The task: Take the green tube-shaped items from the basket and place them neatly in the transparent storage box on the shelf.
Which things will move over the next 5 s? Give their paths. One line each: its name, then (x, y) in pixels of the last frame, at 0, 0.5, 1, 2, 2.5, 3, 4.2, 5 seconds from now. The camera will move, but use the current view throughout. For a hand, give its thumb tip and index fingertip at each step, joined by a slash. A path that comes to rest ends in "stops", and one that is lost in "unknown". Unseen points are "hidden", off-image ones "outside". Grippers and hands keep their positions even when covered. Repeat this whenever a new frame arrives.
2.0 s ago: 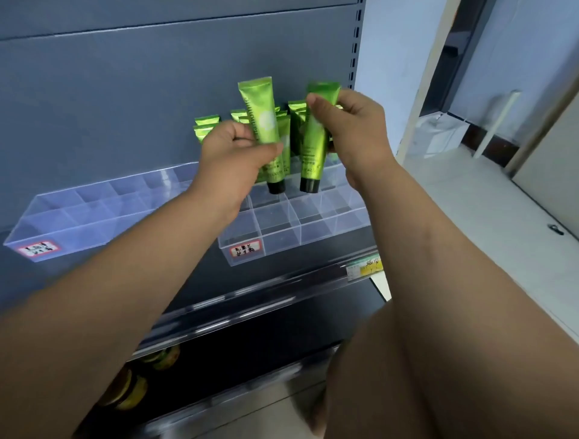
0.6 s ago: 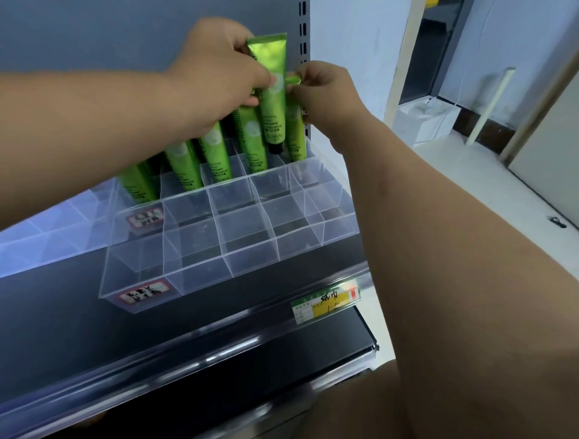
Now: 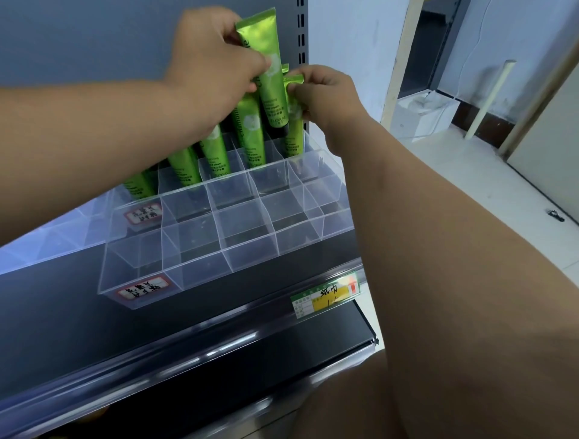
green tube with black cap: (270, 74) (270, 87) (278, 96) (297, 121) (298, 133) (297, 133) (299, 131) (309, 117)
green tube with black cap: (294, 119) (296, 119) (298, 80) (298, 80) (298, 80) (298, 80) (298, 80) hidden
left hand: (267, 61)/(255, 55) (271, 72)/(260, 64) (280, 80)/(274, 58) (293, 85)/(292, 73) (287, 89)/(290, 93) (291, 87)/(288, 91) (285, 85)/(288, 89) (177, 110)/(148, 76)
right hand: (296, 96)/(289, 88) (303, 101)/(293, 87) (316, 99)/(302, 64) (312, 95)/(308, 86) (307, 112)/(311, 114) (312, 103)/(312, 107) (310, 107)/(309, 102) (205, 110)/(234, 57)

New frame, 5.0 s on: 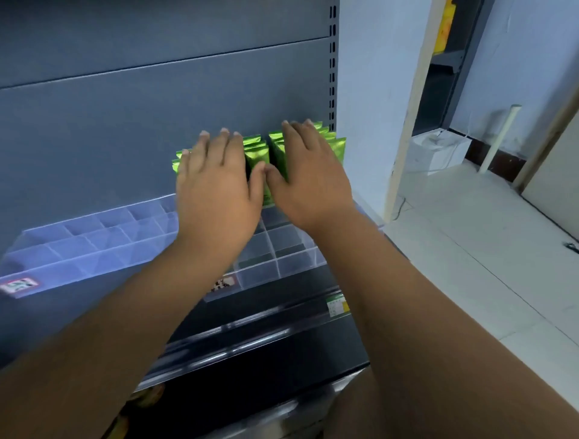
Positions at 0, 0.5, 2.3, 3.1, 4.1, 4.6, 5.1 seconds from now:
green tube with black cap: hidden hidden hidden outside outside outside (157, 196)
green tube with black cap: hidden hidden hidden outside outside (10, 226) (188, 183)
left hand: (256, 163)/(236, 141) outside unknown
right hand: (271, 162)/(290, 126) outside outside outside outside (10, 291)/(25, 258) (183, 210)/(202, 210)

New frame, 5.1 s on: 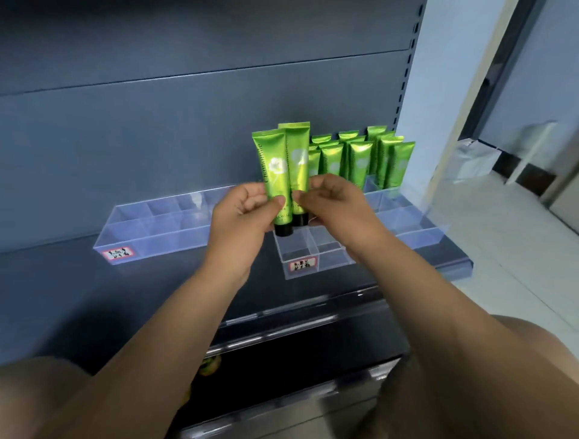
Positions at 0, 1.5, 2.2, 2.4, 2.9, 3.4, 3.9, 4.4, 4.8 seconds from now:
green tube with black cap: (276, 181) (349, 154) (344, 169) (339, 176) (337, 180) (338, 178) stops
green tube with black cap: (298, 172) (386, 153) (377, 162) (373, 168) (369, 175) stops
left hand: (280, 201)/(277, 191) (354, 147)/(336, 143) (348, 159)/(340, 148) (342, 166)/(334, 150) (335, 171)/(326, 156) (330, 176)/(328, 165) (332, 176)/(323, 173) (334, 177)/(329, 173) (334, 182)/(330, 178)
right hand: (294, 195)/(302, 197) (390, 123)/(386, 125) (379, 136)/(374, 138) (380, 141)/(373, 141) (374, 150)/(366, 151) (380, 149)/(361, 145) (380, 149)/(362, 145) (384, 148)/(363, 144) (386, 147)/(365, 143)

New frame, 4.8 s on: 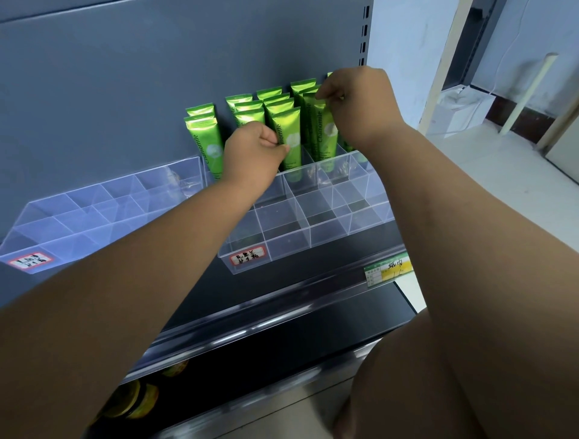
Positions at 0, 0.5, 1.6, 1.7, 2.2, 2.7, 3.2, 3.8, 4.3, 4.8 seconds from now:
green tube with black cap: (289, 141) (269, 135) stops
green tube with black cap: (324, 132) (324, 133) (307, 132) stops
left hand: (286, 148)/(278, 143) (280, 152)/(278, 144) (70, 249)/(32, 229) outside unknown
right hand: (345, 96)/(319, 93) (346, 99)/(318, 96) (107, 218)/(139, 167) (9, 274)/(54, 206) unknown

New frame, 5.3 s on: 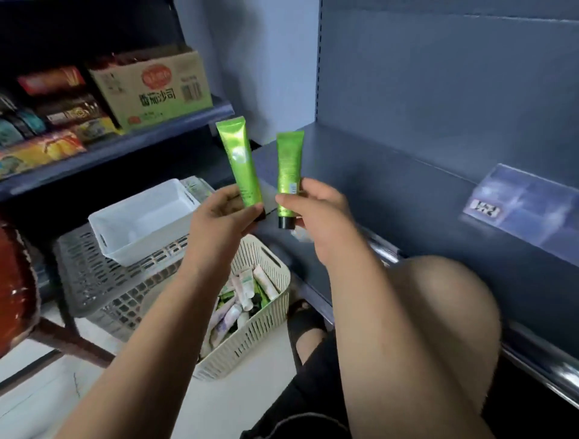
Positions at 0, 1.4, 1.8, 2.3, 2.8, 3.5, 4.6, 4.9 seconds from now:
green tube with black cap: (242, 166) outside outside outside outside outside outside outside
green tube with black cap: (289, 178) hidden outside outside outside outside outside outside
left hand: (261, 210)/(257, 194) outside outside outside outside outside outside outside
right hand: (276, 201)/(280, 192) outside outside outside outside outside outside outside

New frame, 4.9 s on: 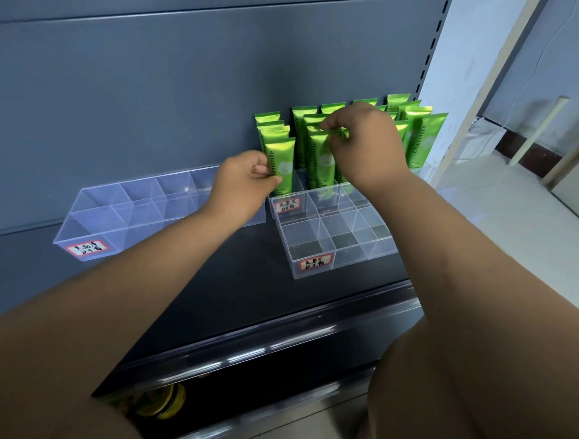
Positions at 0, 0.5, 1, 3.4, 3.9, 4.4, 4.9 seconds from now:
green tube with black cap: (324, 162) (326, 149) (326, 149) hidden hidden hidden hidden
left hand: (276, 180)/(273, 175) (278, 171)/(270, 170) (222, 194)/(175, 159) outside outside outside unknown
right hand: (338, 136)/(322, 123) (329, 133)/(323, 126) (264, 177)/(284, 139) unknown

